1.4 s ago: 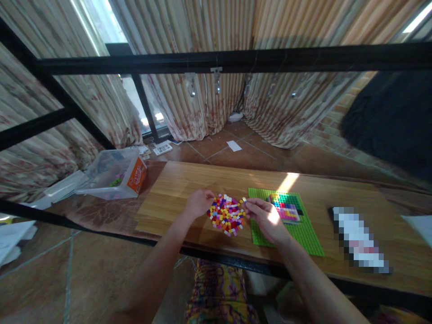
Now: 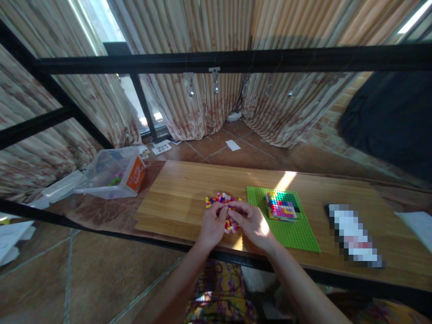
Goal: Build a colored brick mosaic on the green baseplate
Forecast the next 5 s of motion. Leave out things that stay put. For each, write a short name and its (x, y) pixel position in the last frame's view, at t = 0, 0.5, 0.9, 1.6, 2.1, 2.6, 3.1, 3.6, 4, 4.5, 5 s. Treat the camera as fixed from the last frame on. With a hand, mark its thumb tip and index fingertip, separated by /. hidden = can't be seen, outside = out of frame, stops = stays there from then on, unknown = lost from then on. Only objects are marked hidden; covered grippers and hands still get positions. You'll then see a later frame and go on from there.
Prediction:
handful of purple bricks: hidden hidden (201, 221) hidden hidden hidden hidden hidden hidden hidden (214, 231)
left hand: (228, 207)/(230, 209) (225, 208)/(222, 214) (207, 207)/(205, 209) (216, 205)/(219, 208) (203, 200)/(207, 209) (203, 204)/(207, 210) (201, 207)/(203, 214) (208, 210)/(210, 208) (206, 208)/(209, 209) (208, 216)/(211, 214) (226, 229)/(227, 232)
right hand: (229, 212)/(226, 208) (235, 213)/(233, 211) (239, 209)/(235, 206) (235, 211)/(234, 208) (221, 213)/(216, 215) (217, 212)/(215, 214) (214, 198)/(210, 200) (214, 200)/(212, 203) (225, 198)/(223, 199) (232, 216)/(231, 214) (232, 220)/(231, 227)

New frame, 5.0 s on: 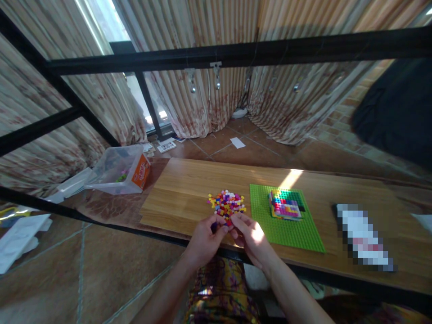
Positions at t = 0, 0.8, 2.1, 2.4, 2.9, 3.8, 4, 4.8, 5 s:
handful of purple bricks: (215, 228) (210, 238) (226, 240) (216, 239) (219, 239) (218, 237) (210, 237) stops
left hand: (227, 226)/(228, 229) (213, 228)/(213, 233) (231, 230)/(234, 233) (220, 223)/(222, 230) (225, 226)/(227, 232) (222, 221)/(225, 226) (216, 223)/(218, 227) (215, 222)/(218, 226) (218, 220)/(219, 226)
right hand: (233, 217)/(232, 224) (240, 204)/(238, 208) (227, 243)/(218, 242) (241, 220)/(236, 221) (248, 217)/(244, 219) (229, 222)/(224, 221) (228, 215)/(224, 218) stops

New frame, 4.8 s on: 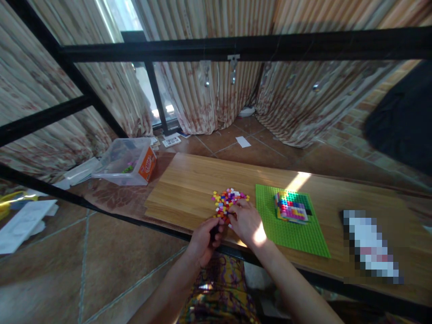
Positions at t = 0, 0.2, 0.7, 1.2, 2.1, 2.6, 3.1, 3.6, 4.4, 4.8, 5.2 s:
handful of purple bricks: (214, 232) (216, 232) hidden hidden (210, 218) (208, 218) (208, 216) (211, 217) (216, 214) (218, 219) (220, 223)
left hand: (221, 219)/(223, 223) (223, 217)/(224, 223) (233, 216)/(228, 225) (230, 205)/(230, 216) (217, 205)/(217, 211) (216, 206)/(215, 212) (218, 206)/(215, 210) (222, 207)/(218, 211) (224, 202)/(222, 209) (233, 200)/(225, 210) (227, 209)/(227, 216)
right hand: (231, 214)/(229, 214) (231, 215)/(229, 216) (231, 220)/(228, 223) (237, 216)/(235, 212) (236, 195)/(232, 195) (232, 196)/(230, 195) (230, 193)/(229, 192) (231, 192)/(229, 193) (230, 196)/(229, 198) (230, 204)/(229, 208) (229, 215)/(225, 216)

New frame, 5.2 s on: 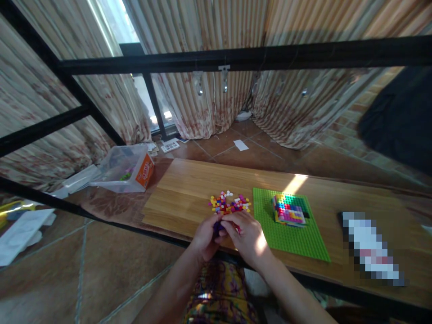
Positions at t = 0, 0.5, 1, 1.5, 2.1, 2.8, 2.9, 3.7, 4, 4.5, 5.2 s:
handful of purple bricks: (217, 229) (207, 228) (216, 228) (208, 228) (206, 228) (208, 230) (208, 230) (212, 226) (209, 229) (209, 230) (217, 233)
pile of small multicolored bricks: (230, 205) (230, 205) (230, 205) (230, 205) (230, 205) (226, 214) stops
left hand: (224, 215)/(224, 221) (215, 215)/(216, 221) (222, 212)/(225, 221) (216, 216)/(217, 220) (213, 216)/(214, 220) (214, 217)/(216, 222) (214, 218)/(216, 222) (215, 213)/(219, 219) (212, 216)/(215, 221) (214, 217)/(216, 222) (221, 216)/(225, 223)
right hand: (226, 221)/(222, 222) (233, 202)/(233, 206) (225, 213)/(220, 217) (232, 206)/(227, 208) (227, 201)/(226, 206) (233, 202)/(225, 204) (233, 203)/(225, 204) (239, 202)/(232, 203) (240, 209)/(233, 211) (244, 208)/(237, 210) (223, 221)/(216, 219)

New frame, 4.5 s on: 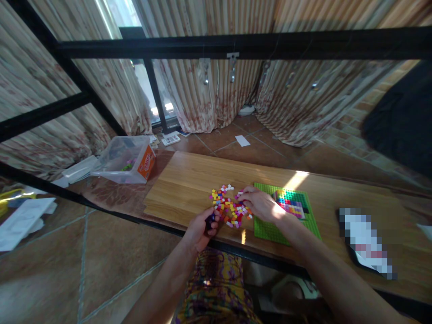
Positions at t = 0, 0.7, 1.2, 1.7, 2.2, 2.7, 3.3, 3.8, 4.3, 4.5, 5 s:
handful of purple bricks: (209, 221) (218, 224) (210, 223) (217, 226) hidden hidden hidden hidden hidden hidden hidden
left hand: (214, 209)/(217, 214) (222, 208)/(225, 215) (215, 208)/(215, 217) (223, 212)/(224, 222) (237, 221)/(238, 231) (237, 217)/(238, 229) (249, 230)/(247, 243) (248, 221)/(247, 231) (262, 225)/(255, 235) (265, 224)/(256, 235) (281, 185)/(273, 192)
right hand: (244, 202)/(237, 203) (224, 213)/(217, 211) (245, 193)/(242, 186) (236, 195)/(233, 192) (239, 200)/(235, 199) (236, 199)/(234, 200) (234, 197)/(233, 199) (241, 193)/(239, 193) (321, 193)/(306, 189) (330, 195)/(314, 190) (325, 195)/(320, 191)

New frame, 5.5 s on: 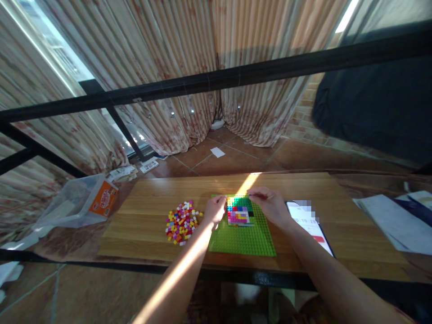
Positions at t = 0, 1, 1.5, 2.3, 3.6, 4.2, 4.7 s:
handful of purple bricks: hidden hidden (213, 212) (236, 219) (236, 220) (236, 222) (229, 223)
left hand: (228, 196)/(229, 202) (227, 198)/(230, 204) (214, 200)/(220, 201) (236, 207)/(242, 202) (237, 207)/(242, 202) (235, 211)/(241, 204) (233, 212)/(238, 211)
right hand: (250, 196)/(248, 194) (244, 199)/(242, 197) (253, 189)/(251, 187) (243, 217)/(238, 214) (241, 216)/(239, 214) (241, 217)/(238, 217) (262, 193)/(260, 193)

